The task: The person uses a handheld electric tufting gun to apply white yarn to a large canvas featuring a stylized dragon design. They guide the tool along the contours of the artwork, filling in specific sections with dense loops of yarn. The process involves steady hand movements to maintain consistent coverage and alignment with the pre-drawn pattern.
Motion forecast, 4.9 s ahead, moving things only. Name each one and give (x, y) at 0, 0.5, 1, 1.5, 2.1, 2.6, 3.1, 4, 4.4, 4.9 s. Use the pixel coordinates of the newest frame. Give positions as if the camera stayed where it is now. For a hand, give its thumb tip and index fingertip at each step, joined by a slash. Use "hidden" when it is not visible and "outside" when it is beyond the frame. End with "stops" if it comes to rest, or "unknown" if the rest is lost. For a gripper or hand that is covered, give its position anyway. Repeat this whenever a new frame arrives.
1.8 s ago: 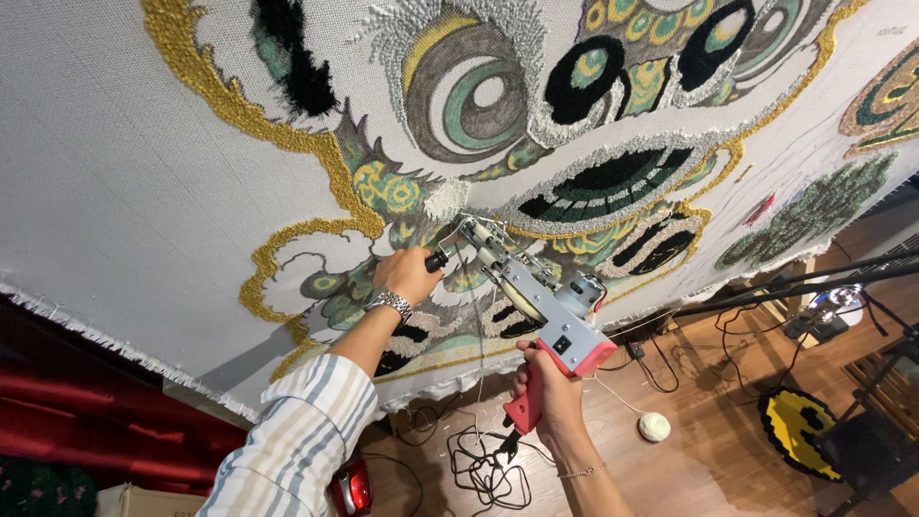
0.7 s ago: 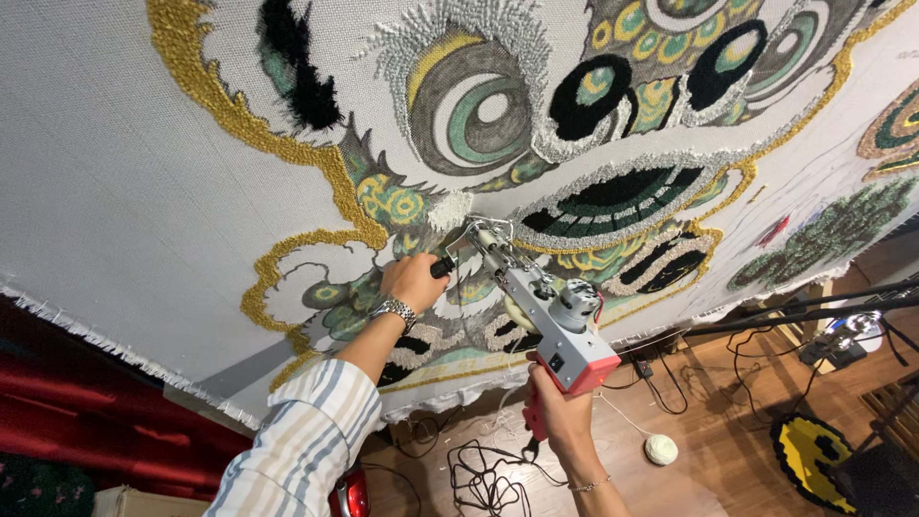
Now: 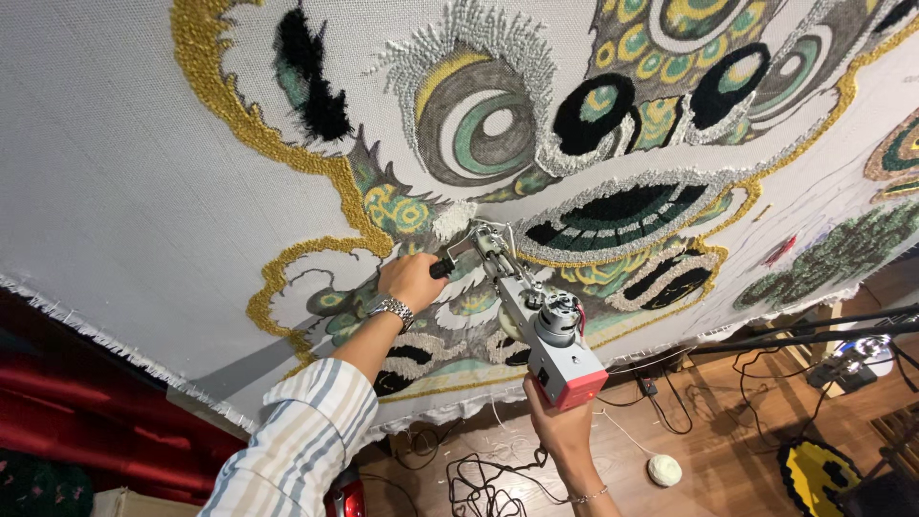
grey and pink tufting gun: (543, 330) (551, 322) (557, 316) (577, 311) (649, 326) (649, 339) (610, 353) (578, 335) (555, 329) (555, 329)
left hand: (446, 281)/(439, 270) (450, 269)/(443, 256) (453, 262)/(445, 254) (475, 271)/(463, 268) (558, 301)/(559, 300) (543, 321)/(548, 321) (511, 346)/(501, 348) (495, 322)/(482, 325) (470, 294)/(453, 294) (467, 283)/(454, 288)
right hand: (528, 381)/(544, 367) (534, 373)/(544, 370) (538, 367)/(544, 361) (561, 370)/(564, 363) (661, 392)/(643, 377) (659, 405)/(639, 393) (616, 410)/(599, 402) (576, 390)/(565, 386) (542, 376)/(536, 375) (540, 373)/(537, 373)

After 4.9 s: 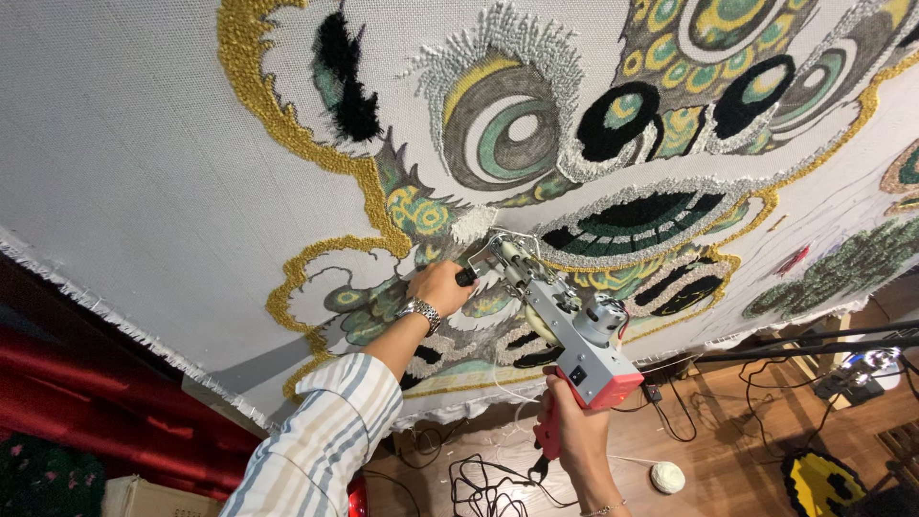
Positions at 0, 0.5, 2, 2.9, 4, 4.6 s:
grey and pink tufting gun: (566, 333) (561, 330) (575, 315) (668, 333) (616, 348) (582, 335)
left hand: (478, 284)/(465, 289) (472, 279)/(461, 284) (475, 260)/(466, 267) (568, 297)/(571, 308) (520, 331)/(515, 335) (504, 304)/(496, 307)
right hand: (551, 377)/(548, 377) (547, 378)/(556, 384) (557, 365)/(564, 371) (682, 405)/(660, 382) (621, 405)/(606, 395) (573, 386)/(566, 375)

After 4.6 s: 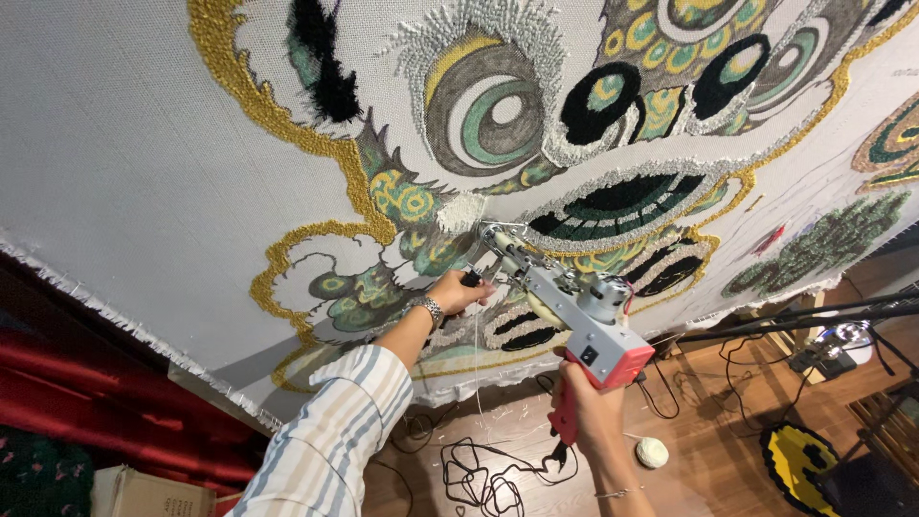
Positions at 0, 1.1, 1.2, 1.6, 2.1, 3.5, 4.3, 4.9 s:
grey and pink tufting gun: (572, 316) (552, 312) (548, 312) (552, 309) (561, 298) (662, 292) (486, 336) (463, 353)
left hand: (494, 290)/(486, 293) (474, 266)/(456, 263) (472, 264)/(454, 266) (471, 259)/(456, 262) (471, 247)/(454, 253) (557, 279)/(557, 283) (412, 352)/(413, 363) (393, 351)/(390, 360)
right hand: (564, 365)/(557, 355) (541, 360)/(552, 349) (537, 363)/(554, 346) (539, 360)/(553, 348) (545, 353)/(555, 345) (693, 356)/(656, 345) (518, 266)/(514, 262) (490, 250)/(493, 252)

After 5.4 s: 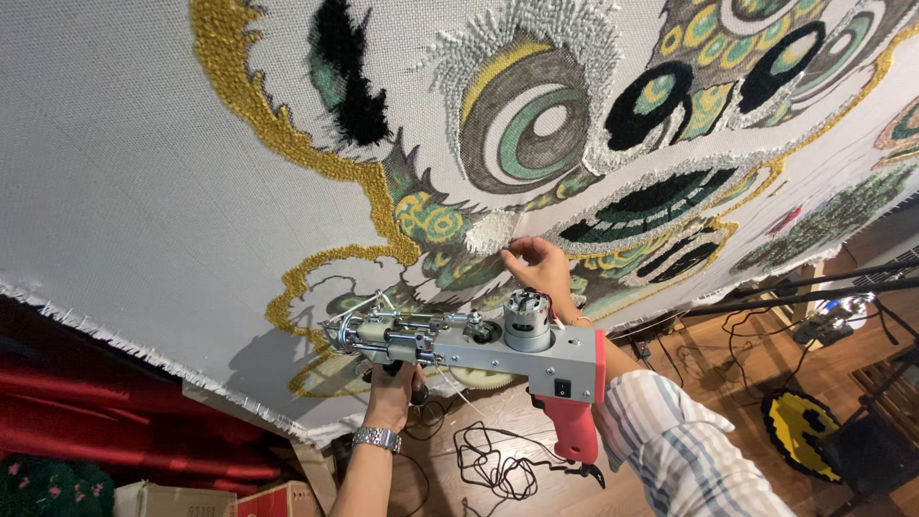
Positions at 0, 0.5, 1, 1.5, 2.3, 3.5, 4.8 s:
grey and pink tufting gun: (485, 356) (481, 359) (481, 358) (478, 360) (529, 326) (511, 370) (601, 303)
white yarn strand: (465, 402) (465, 402) (465, 402) (465, 402) (492, 399) (830, 279) (542, 383)
left hand: (413, 352)/(412, 360) (411, 362)/(411, 365) (411, 361)/(410, 371) (406, 363)/(405, 371) (460, 333)/(459, 343) (438, 369)/(439, 376) (520, 317)/(520, 313)
right hand: (506, 255)/(512, 253) (512, 268)/(520, 262) (513, 265)/(513, 260) (498, 251)/(502, 248) (509, 397)/(507, 396) outside (636, 332)/(611, 336)

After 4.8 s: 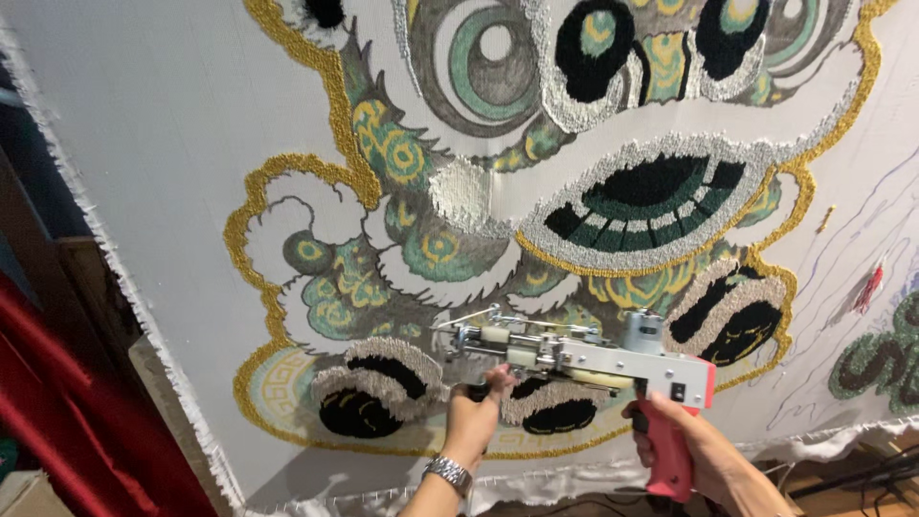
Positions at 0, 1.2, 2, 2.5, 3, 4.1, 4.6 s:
grey and pink tufting gun: (603, 360) (657, 327) (664, 325) (656, 330) (655, 326) (619, 306) (591, 308)
left hand: (506, 373)/(511, 377) (551, 340)/(554, 346) (553, 343)/(562, 350) (551, 352)/(553, 358) (544, 343)/(556, 349) (529, 328)/(523, 334) (474, 315)/(462, 305)
right hand: (655, 397)/(631, 415) (696, 374)/(681, 400) (708, 379)/(696, 410) (698, 385)/(695, 411) (696, 383)/(694, 409) (632, 358)/(639, 374) (587, 358)/(592, 371)

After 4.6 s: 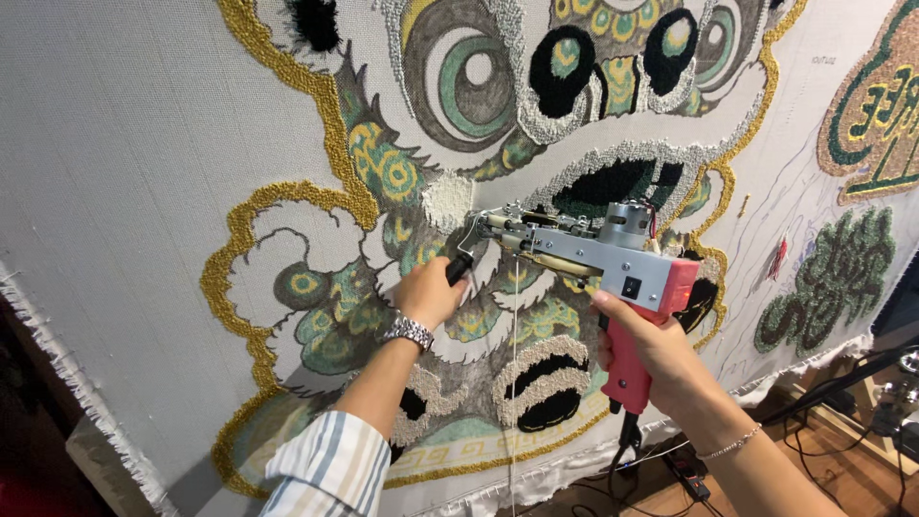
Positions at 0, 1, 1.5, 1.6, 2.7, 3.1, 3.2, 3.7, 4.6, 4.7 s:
grey and pink tufting gun: (586, 258) (582, 262) (578, 258) (577, 258) (583, 233) (582, 231) (582, 229) (583, 230) (657, 252) (665, 257)
left hand: (465, 282)/(450, 274) (454, 271)/(446, 259) (450, 267)/(441, 258) (449, 266)/(441, 257) (448, 242)/(440, 231) (446, 239)/(439, 226) (446, 238)/(439, 227) (449, 238)/(441, 225) (551, 270)/(555, 274) (556, 280)/(559, 285)
right hand: (599, 300)/(599, 314) (589, 308)/(589, 322) (585, 305)/(585, 321) (585, 305)/(584, 321) (585, 279)/(587, 297) (585, 277)/(587, 295) (585, 276)/(586, 294) (589, 275)/(587, 293) (700, 305)/(656, 309) (708, 312)/(663, 315)

